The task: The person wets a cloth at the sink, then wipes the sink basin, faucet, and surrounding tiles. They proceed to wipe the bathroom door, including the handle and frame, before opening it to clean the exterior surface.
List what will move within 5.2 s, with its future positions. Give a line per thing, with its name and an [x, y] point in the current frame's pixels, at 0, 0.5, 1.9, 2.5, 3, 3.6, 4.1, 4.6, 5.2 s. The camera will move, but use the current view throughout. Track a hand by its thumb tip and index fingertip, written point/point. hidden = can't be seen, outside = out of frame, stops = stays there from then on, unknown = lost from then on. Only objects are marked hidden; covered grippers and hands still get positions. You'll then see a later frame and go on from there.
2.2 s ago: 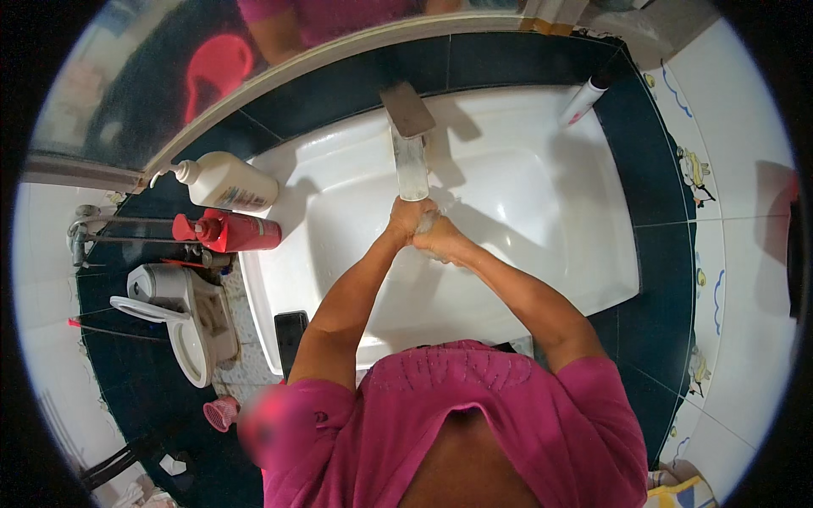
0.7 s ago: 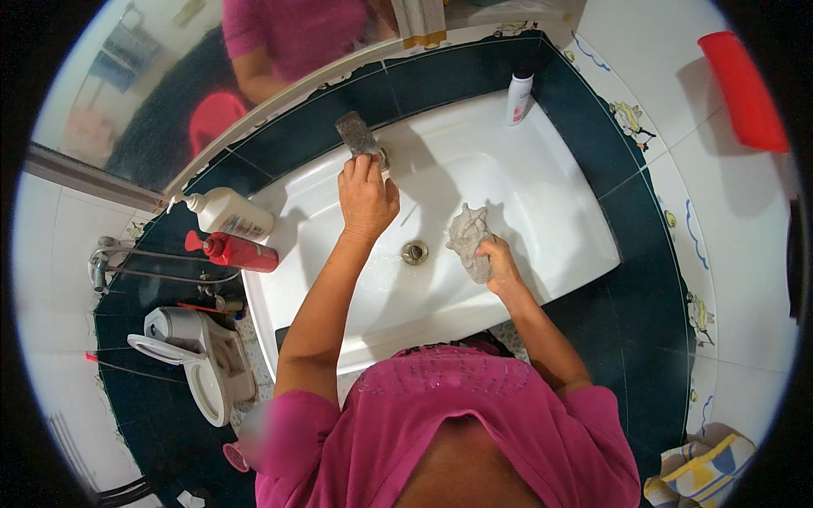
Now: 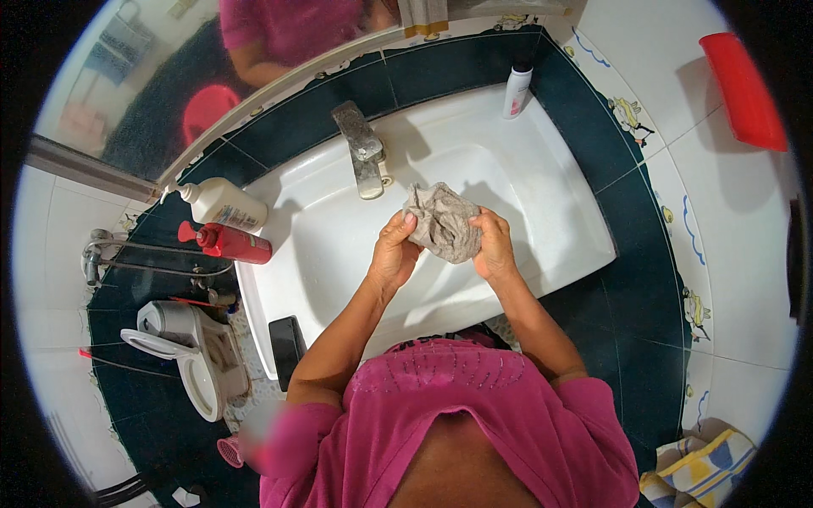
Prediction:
grey-beige cleaning cloth: [443, 221] [433, 225] [412, 242] [357, 218] [318, 173] [363, 153] [334, 118] [382, 185] [354, 166]
left hand: [412, 212]/[426, 204] [392, 215]/[421, 211] [405, 271]/[401, 261] [358, 272]/[361, 206] [329, 171]/[319, 144] [358, 181]/[364, 164] [331, 145]/[335, 125] [359, 210]/[374, 196] [349, 183]/[357, 171]
right hand: [472, 220]/[459, 209] [463, 204]/[446, 186] [419, 206]/[416, 192] [383, 228]/[371, 222] [402, 196]/[413, 179] [373, 201]/[391, 183] [374, 199]/[397, 181] [380, 201]/[400, 180] [376, 199]/[404, 180]

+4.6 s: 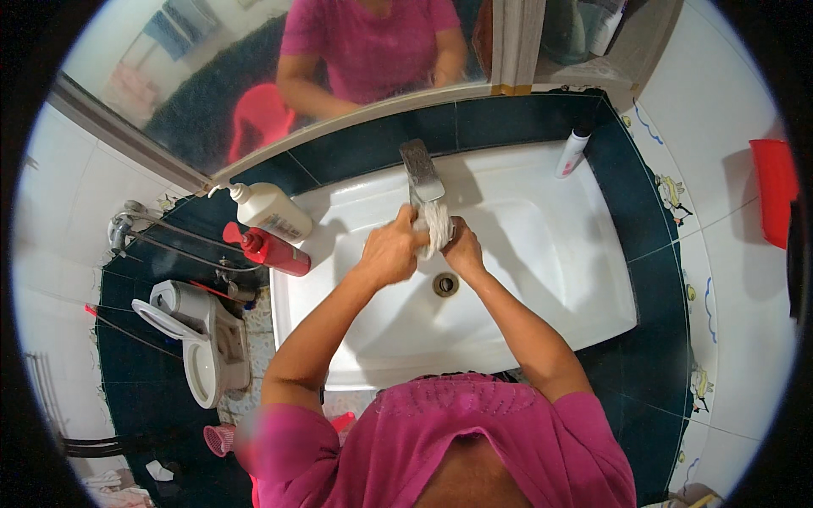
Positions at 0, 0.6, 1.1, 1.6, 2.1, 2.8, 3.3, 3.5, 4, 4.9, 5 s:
grey-beige cleaning cloth: [434, 227] [408, 202] [410, 233] [416, 217] [408, 210] [434, 227] [399, 215] [409, 223] [394, 291] [504, 284] [515, 273]
left hand: [408, 248]/[425, 236] [400, 217]/[410, 207] [392, 253]/[404, 245] [402, 235]/[410, 227] [393, 226]/[400, 221] [412, 246]/[426, 240] [393, 224]/[399, 211] [396, 232]/[406, 221] [391, 297]/[409, 262] [481, 291]/[491, 267] [495, 300]/[506, 274]
right hand: [427, 240]/[448, 222] [424, 238]/[452, 223] [443, 269]/[469, 236] [450, 272]/[464, 253] [461, 275]/[472, 260] [466, 282]/[474, 270] [461, 287]/[466, 278] [462, 287]/[467, 277] [467, 284]/[469, 278] [556, 280]/[528, 268] [550, 282]/[525, 265]

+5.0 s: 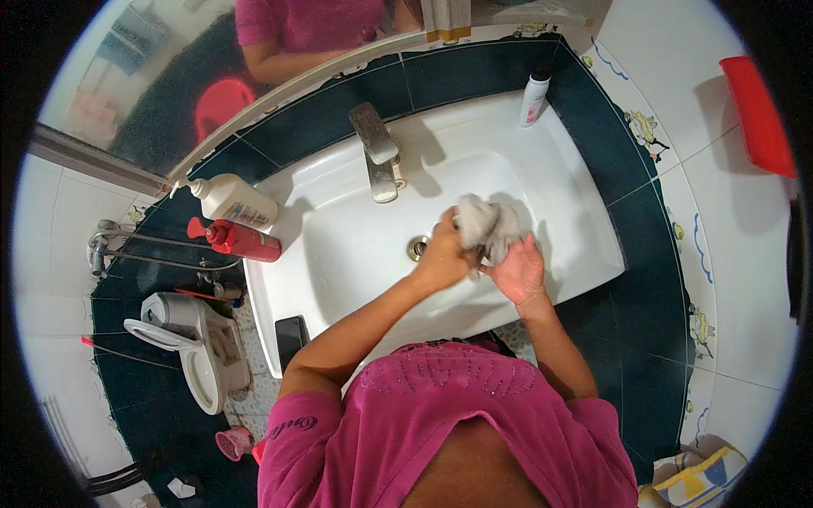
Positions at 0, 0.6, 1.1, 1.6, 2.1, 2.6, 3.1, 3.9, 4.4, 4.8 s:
grey-beige cleaning cloth: [486, 226] [456, 143] [502, 159] [513, 275] [575, 187] [534, 275] [396, 330] [332, 258] [325, 194] [345, 312]
black smartphone: [291, 343] [291, 343] [291, 343] [291, 343] [291, 343] [291, 343] [292, 349] [255, 384] [248, 394] [241, 375]
left hand: [469, 256]/[477, 228] [394, 283]/[408, 269] [398, 265]/[413, 254] [394, 266]/[411, 258] [339, 287]/[347, 274] [262, 335]/[255, 329] [312, 351]/[282, 355] [273, 383]/[267, 378] [265, 396]/[258, 387] [261, 379]/[255, 371]
right hand: [525, 231]/[497, 217] [437, 174]/[439, 139] [495, 182]/[480, 172] [491, 289]/[504, 280] [568, 205]/[578, 185] [534, 293]/[532, 267] [409, 354]/[389, 335] [335, 271]/[331, 245] [321, 209]/[320, 190] [351, 325]/[343, 310]

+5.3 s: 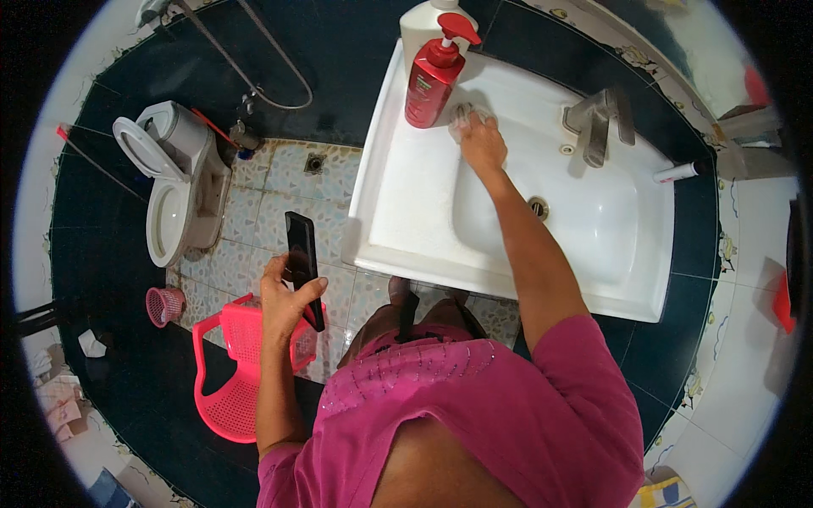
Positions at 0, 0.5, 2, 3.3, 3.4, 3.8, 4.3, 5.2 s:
grey-beige cleaning cloth: [467, 119] [417, 227] [395, 267] [613, 301] [621, 302] [680, 313] [635, 409] [744, 429]
black smartphone: [304, 269] [286, 268] [289, 285] [437, 283] [437, 281] [435, 271] [441, 242] [435, 240]
left hand: [317, 281]/[299, 258] [308, 281]/[290, 263] [312, 296]/[290, 271] [428, 285]/[410, 256] [427, 282]/[409, 255] [426, 267]/[405, 252] [433, 239]/[415, 224] [428, 235]/[409, 220]
right hand: [462, 131]/[472, 123] [409, 215]/[409, 198] [397, 289]/[385, 280] [602, 310]/[608, 297] [613, 310]/[620, 298] [675, 316]/[682, 305] [628, 414]/[638, 405] [743, 424]/[755, 425]

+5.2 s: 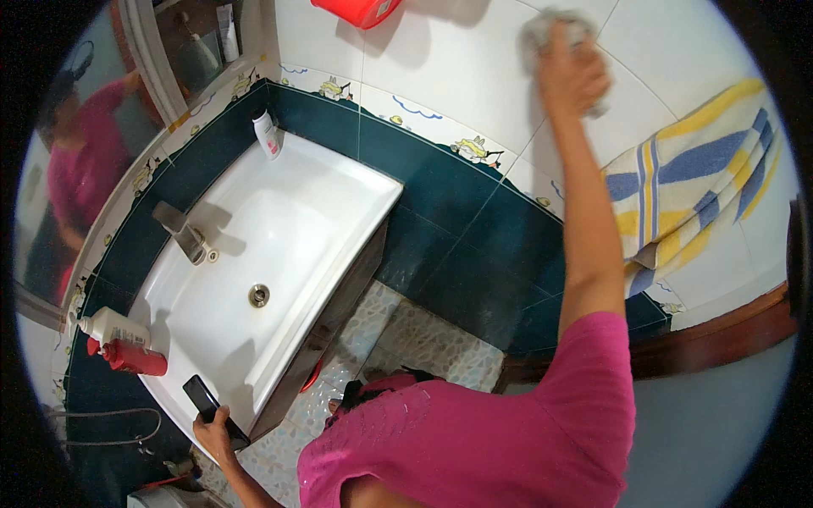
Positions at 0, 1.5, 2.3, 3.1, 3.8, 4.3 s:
grey-beige cleaning cloth: [559, 51] [401, 323] [443, 321] [426, 317] hidden [566, 163]
black smartphone: [215, 411] [222, 433] [222, 433] [222, 433] [222, 433] hidden
yellow, blue and white striped towel: [689, 184] [689, 184] [689, 184] [689, 184] [701, 161] [731, 182]
left hand: [221, 409]/[215, 412] [299, 372]/[290, 348] [406, 308]/[407, 297] [417, 292]/[430, 286] unknown
right hand: [553, 52]/[556, 28] [433, 300]/[412, 285] [466, 282]/[438, 271] [449, 302]/[441, 275] [636, 178]/[690, 166] [711, 233]/[744, 230]

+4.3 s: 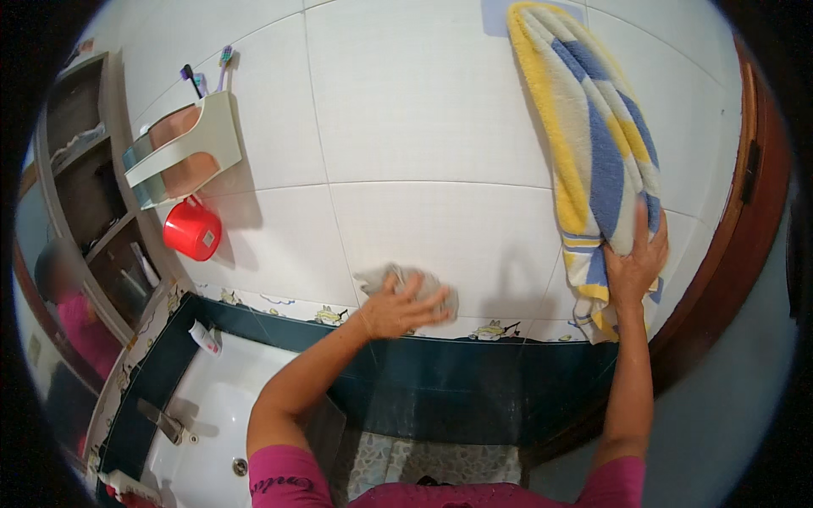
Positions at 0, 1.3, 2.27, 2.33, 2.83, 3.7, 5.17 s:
grey-beige cleaning cloth: [409, 290] [342, 89] [455, 148] [540, 178] [504, 299] [457, 366] [403, 224]
yellow, blue and white striped towel: [594, 165] [638, 170] [684, 198] [690, 201] [698, 212] hidden hidden
left hand: [420, 308]/[449, 303] [410, 32]/[388, 2] [495, 99]/[481, 71] [561, 175]/[571, 151] [507, 310]/[533, 305] [457, 373]/[476, 371] [412, 230]/[427, 216]
right hand: [608, 237]/[638, 200] [651, 213]/[668, 173] [694, 170]/[691, 122] [695, 171]/[695, 123] [700, 159]/[690, 115] unknown

